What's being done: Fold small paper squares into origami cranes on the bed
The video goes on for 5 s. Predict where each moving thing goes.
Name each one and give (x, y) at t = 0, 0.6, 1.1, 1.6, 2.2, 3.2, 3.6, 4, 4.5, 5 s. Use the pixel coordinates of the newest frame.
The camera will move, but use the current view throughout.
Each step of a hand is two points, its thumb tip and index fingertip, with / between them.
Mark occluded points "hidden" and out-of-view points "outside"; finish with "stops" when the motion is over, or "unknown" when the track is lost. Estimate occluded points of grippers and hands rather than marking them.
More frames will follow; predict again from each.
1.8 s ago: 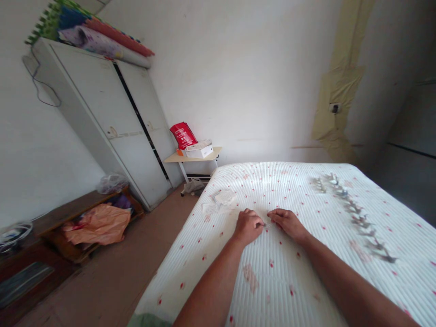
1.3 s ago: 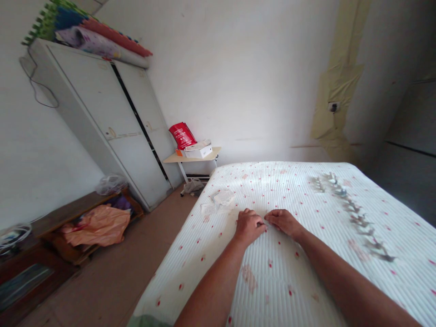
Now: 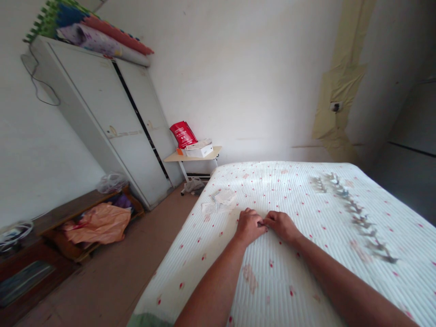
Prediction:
left hand: (267, 229)/(262, 226) (267, 230)/(263, 226) (265, 230)/(262, 226) (261, 230)/(262, 226) (260, 230)/(262, 224) (259, 229)/(263, 231) (259, 231)/(264, 230) (258, 230)/(265, 232) (253, 229)/(261, 222) (258, 231)/(262, 225)
right hand: (265, 219)/(268, 225) (275, 211)/(274, 219) (273, 218)/(272, 222) (273, 222)/(270, 223) (274, 227)/(266, 223) (268, 223)/(268, 231) (268, 223)/(270, 232) (267, 224)/(269, 231) (270, 226)/(266, 227) (270, 227)/(266, 229)

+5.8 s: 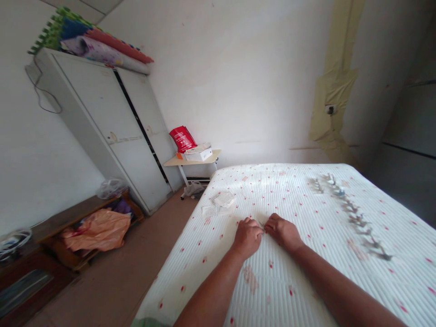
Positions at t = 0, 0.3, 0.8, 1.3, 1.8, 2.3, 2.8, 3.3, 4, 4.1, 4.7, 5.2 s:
left hand: (260, 235)/(264, 237) (258, 233)/(263, 231) (259, 233)/(265, 230) (259, 233)/(263, 232) (263, 229)/(262, 230) (261, 226)/(262, 229) (260, 225)/(261, 229) (261, 227)/(262, 229) (260, 228)/(263, 230) (259, 229)/(263, 229) (254, 230)/(257, 225) (257, 232)/(259, 229)
right hand: (268, 225)/(268, 233) (268, 226)/(269, 234) (268, 225)/(268, 232) (265, 223)/(264, 224) (266, 222)/(264, 225) (267, 222)/(263, 226) (267, 224)/(264, 229) (267, 222)/(265, 229) (273, 224)/(267, 224) (275, 225)/(269, 227) (279, 225)/(274, 228) (275, 232)/(272, 236)

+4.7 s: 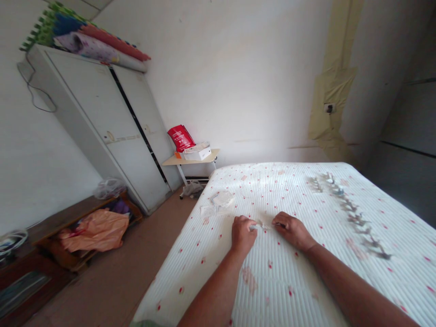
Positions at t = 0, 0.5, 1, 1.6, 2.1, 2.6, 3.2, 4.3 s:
right hand: (278, 225)/(273, 228) (274, 232)/(271, 236) (292, 232)/(289, 236) (292, 233)/(289, 238) (291, 232)/(288, 237) (287, 231)/(282, 230) (284, 227)/(281, 229) (290, 238)/(288, 244)

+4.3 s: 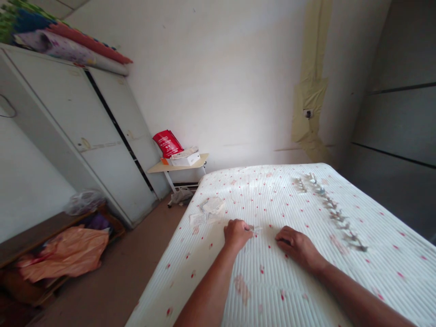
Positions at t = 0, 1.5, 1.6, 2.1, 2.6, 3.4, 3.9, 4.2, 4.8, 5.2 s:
small origami paper crane: (253, 228) (254, 227) (262, 221) (299, 196) (306, 195) stops
left hand: (252, 234)/(249, 231) (250, 233)/(248, 231) (258, 228)/(256, 225) (295, 204)/(292, 202) (303, 202)/(300, 200) (305, 201)/(301, 199) (302, 199)/(300, 198) (302, 200)/(300, 198) (299, 201)/(297, 197) (288, 205)/(291, 204)
right hand: (280, 240)/(278, 246) (280, 241)/(278, 247) (282, 245)/(280, 252) (296, 261)/(300, 273) unknown

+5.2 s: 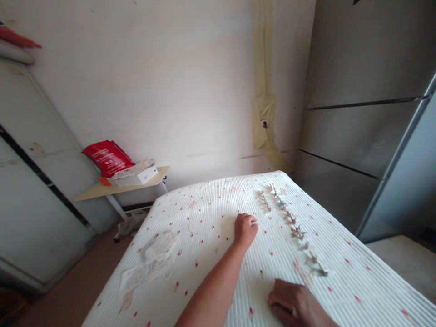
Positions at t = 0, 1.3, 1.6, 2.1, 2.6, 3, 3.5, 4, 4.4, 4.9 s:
left hand: (253, 225)/(256, 223) (182, 278)/(185, 277) (180, 279)/(184, 277) (142, 279)/(145, 272) (133, 281)/(139, 271) (152, 263)/(152, 250) (161, 255)/(164, 246) (159, 254)/(163, 247) (157, 252)/(160, 253) (158, 252)/(160, 254)
right hand: (274, 302)/(277, 319) outside outside (208, 326)/outside (210, 324)/outside (210, 325)/outside stops

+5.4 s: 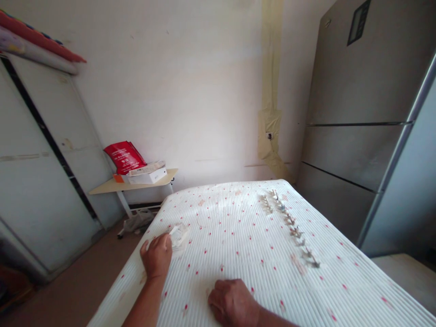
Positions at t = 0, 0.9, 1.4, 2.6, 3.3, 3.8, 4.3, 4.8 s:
small printed paper square: (177, 233) (186, 237) (208, 255) (222, 263) (224, 268) (225, 270) (225, 271) (226, 265)
left hand: (168, 238)/(169, 236) (182, 240)/(182, 241) (207, 252)/(208, 252) (211, 263)/(212, 248) (219, 277)/(224, 270) (218, 278)/(223, 271) (221, 280)/(225, 268) (221, 273)/(225, 271)
right hand: (213, 303)/(218, 310) (216, 304)/(217, 311) (233, 254)/(231, 254) (236, 261)/(230, 255) (247, 269)/(232, 262) (242, 267)/(232, 268) stops

